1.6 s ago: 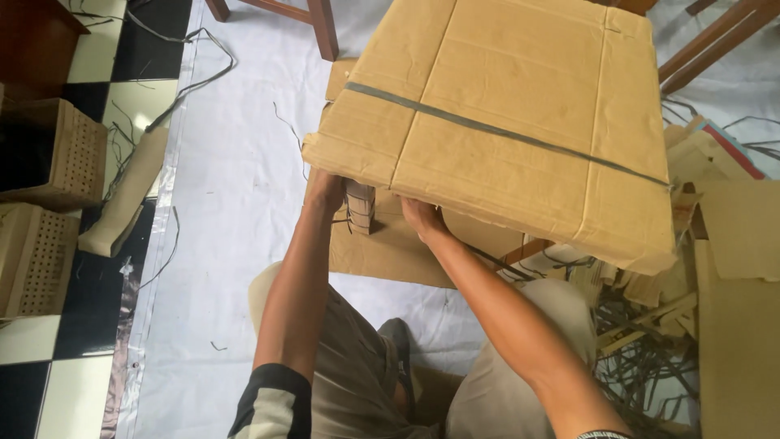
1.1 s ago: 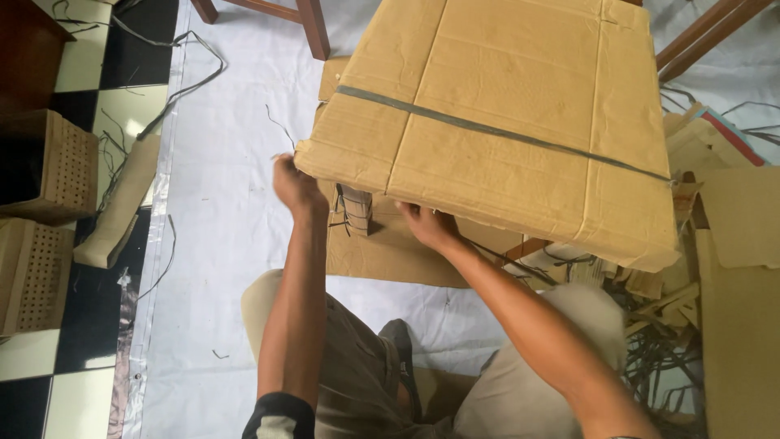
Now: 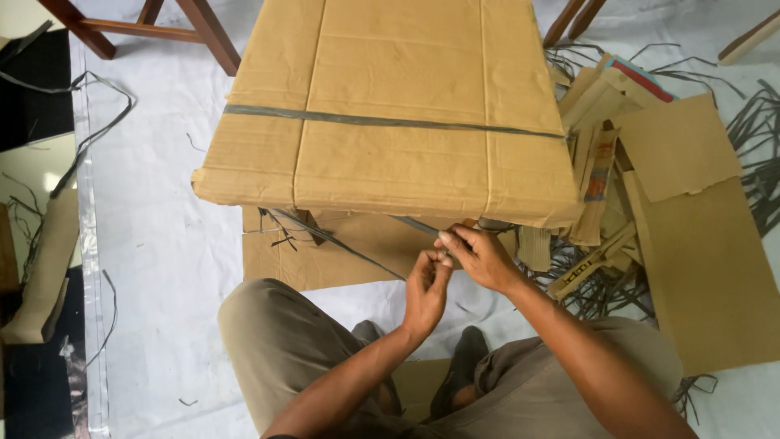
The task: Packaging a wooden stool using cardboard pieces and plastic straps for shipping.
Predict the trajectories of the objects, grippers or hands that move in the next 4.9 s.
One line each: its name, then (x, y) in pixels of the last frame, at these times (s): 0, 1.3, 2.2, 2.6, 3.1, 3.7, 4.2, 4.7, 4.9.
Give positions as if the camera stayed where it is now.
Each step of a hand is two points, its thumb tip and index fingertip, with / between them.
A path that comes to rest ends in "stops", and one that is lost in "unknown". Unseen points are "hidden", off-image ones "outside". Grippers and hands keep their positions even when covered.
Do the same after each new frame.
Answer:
gray plastic strap: (347, 248) (367, 226) (313, 248) (285, 224) (199, 159) (330, 73) (390, 82) (395, 77) (385, 73)
left hand: (446, 262)/(450, 267) (440, 208)/(446, 204) (400, 223)/(408, 217) (329, 237)/(331, 233) (157, 135)/(162, 121) (480, 91)/(483, 86) (573, 120)/(578, 116) (535, 115)/(541, 111) (514, 109)/(521, 109)
right hand: (440, 236)/(444, 252) (535, 201)/(530, 197) (599, 142)/(603, 137) (564, 116)/(570, 114) (544, 130)/(550, 123) (553, 129)/(555, 122) (586, 120)/(589, 114) (610, 113)/(615, 115) (601, 113)/(606, 113)

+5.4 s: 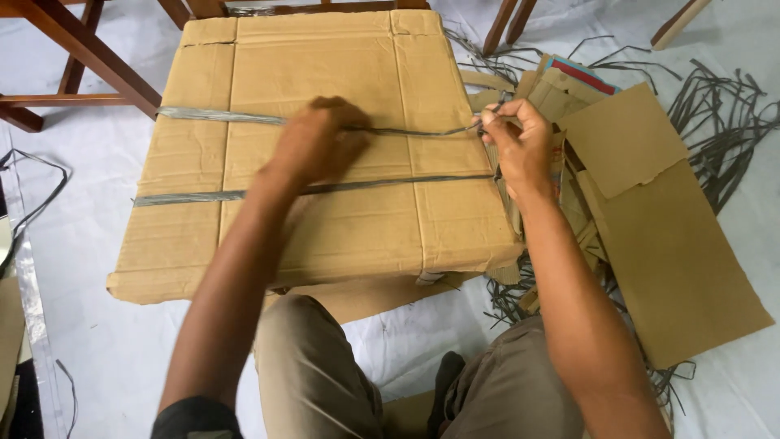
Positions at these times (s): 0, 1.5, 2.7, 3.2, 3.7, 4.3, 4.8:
gray plastic strap: (268, 119) (298, 141) (295, 139) (298, 139) (295, 142) stops
left hand: (363, 140)/(368, 129) (461, 129)/(467, 127) (454, 124)/(459, 109) (459, 133)/(470, 114) (461, 130)/(458, 130) (453, 126)/(449, 125) (459, 136)/(460, 127)
right hand: (484, 114)/(489, 111) (505, 114)/(511, 116) (470, 129)/(463, 129) (479, 124)/(474, 129) (484, 130)/(483, 121) (480, 142)/(482, 135) (486, 135)/(488, 123)

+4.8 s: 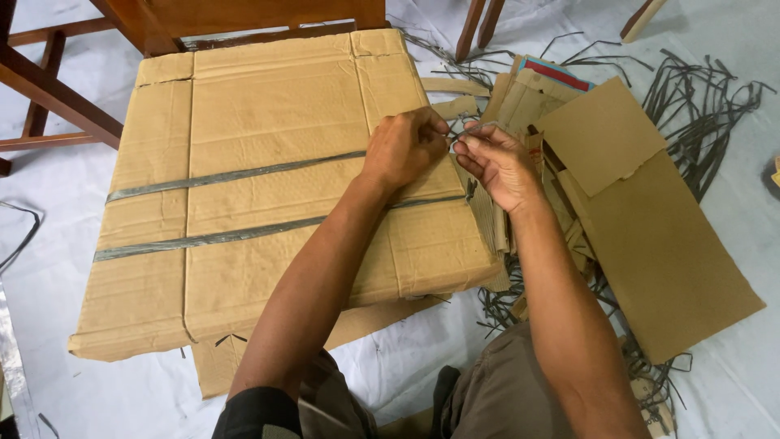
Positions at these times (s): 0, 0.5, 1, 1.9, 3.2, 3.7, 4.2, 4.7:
right hand: (469, 140)/(471, 128) (459, 147)/(454, 141) (461, 139)/(463, 129) (455, 143)/(452, 134) (458, 156)/(453, 140) (455, 155)/(455, 139) (461, 159)/(463, 145) (462, 160)/(462, 145)

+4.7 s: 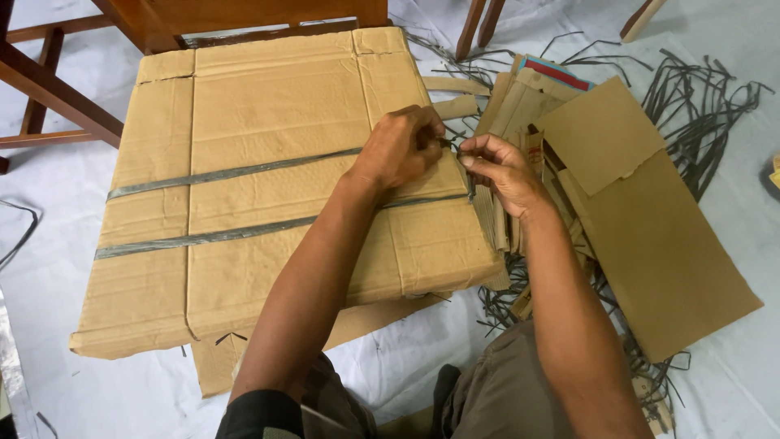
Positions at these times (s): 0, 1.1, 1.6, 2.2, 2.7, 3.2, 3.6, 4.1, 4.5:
gray plastic strap: (273, 165) (298, 110) stops
gray plastic strap: hidden hidden hidden hidden hidden (603, 266) (523, 285) (464, 300) (467, 299)
left hand: (435, 147)/(439, 136) (478, 175)/(489, 176) (496, 342)/(514, 339) (454, 349)/(456, 329) (454, 345)/(451, 332) (451, 345)/(451, 334) (458, 331)/(456, 322) (442, 306)/(440, 317) (344, 319)/(338, 322)
right hand: (462, 161)/(462, 145) (502, 224)/(494, 216) (554, 280)/(551, 269) (511, 319)/(512, 316) (563, 289)/(570, 285) (582, 267)/(584, 261) (507, 291)/(510, 282) (479, 295)/(482, 286) (360, 344)/(365, 340)

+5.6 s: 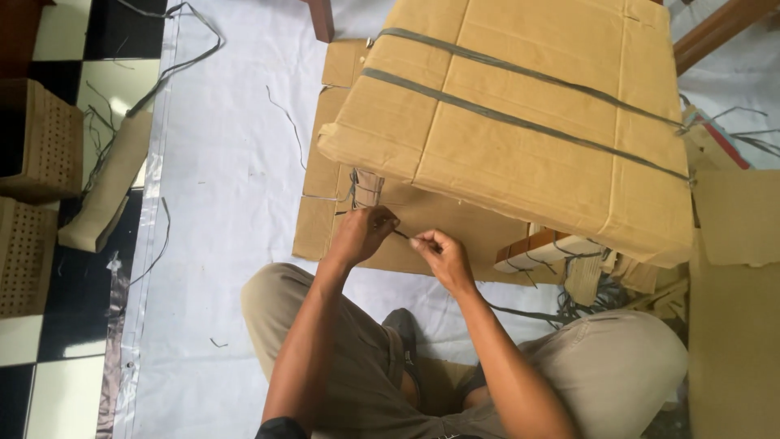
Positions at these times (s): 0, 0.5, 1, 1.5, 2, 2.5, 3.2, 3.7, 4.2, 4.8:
gray plastic strap: (512, 311) (489, 260) (502, 253) (510, 258) (462, 199) (411, 216) (419, 212) (413, 212) (410, 215) (413, 232)
left hand: (393, 225)/(394, 222) (318, 148)/(326, 158) (336, 133)/(339, 133) (291, 147)/(298, 155) (429, 227)/(431, 249) (490, 265)/(493, 264) (499, 212)/(502, 223) (517, 221)/(523, 221) (514, 241)/(517, 231) (489, 252)/(491, 242)
right hand: (412, 244)/(414, 241) (449, 181)/(442, 195) (401, 158)/(405, 165) (413, 200)/(417, 198) (473, 226)/(474, 225) (475, 221)/(480, 224) (559, 259)/(556, 260) (610, 249)/(606, 255) (625, 226)/(616, 226) (676, 194)/(676, 197)

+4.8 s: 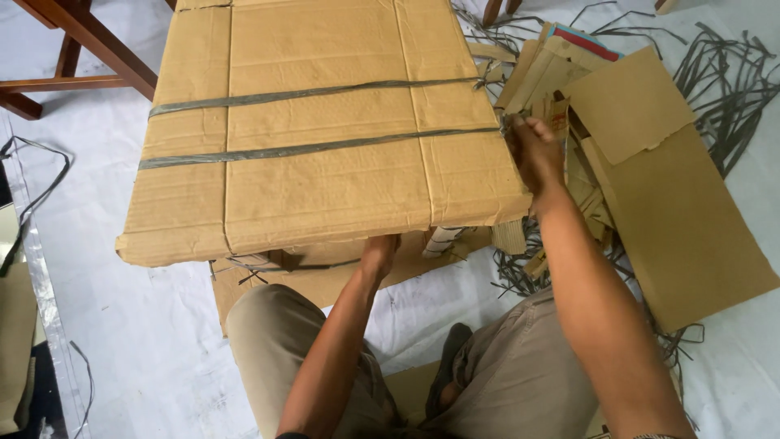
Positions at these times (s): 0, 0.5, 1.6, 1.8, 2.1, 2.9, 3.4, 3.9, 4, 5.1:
gray plastic strap: (311, 266) (268, 266) (527, 75) (219, 60) (296, 65) (307, 68) stops
left hand: (392, 247)/(391, 237) (308, 279)/(315, 276) (202, 34)/(206, 27) (324, 30)/(329, 24) (435, 52)/(443, 52) (457, 63)/(463, 59) (457, 67)/(457, 45) (453, 62)/(460, 50) stops
right hand: (516, 120)/(519, 122) (534, 105)/(535, 96) (521, 81)/(518, 71) (521, 76)/(517, 67) (508, 76)/(508, 63) (490, 66)/(490, 58) (479, 61)/(475, 54) (511, 39)/(516, 42) (513, 37)/(518, 40) (492, 56)/(493, 55)

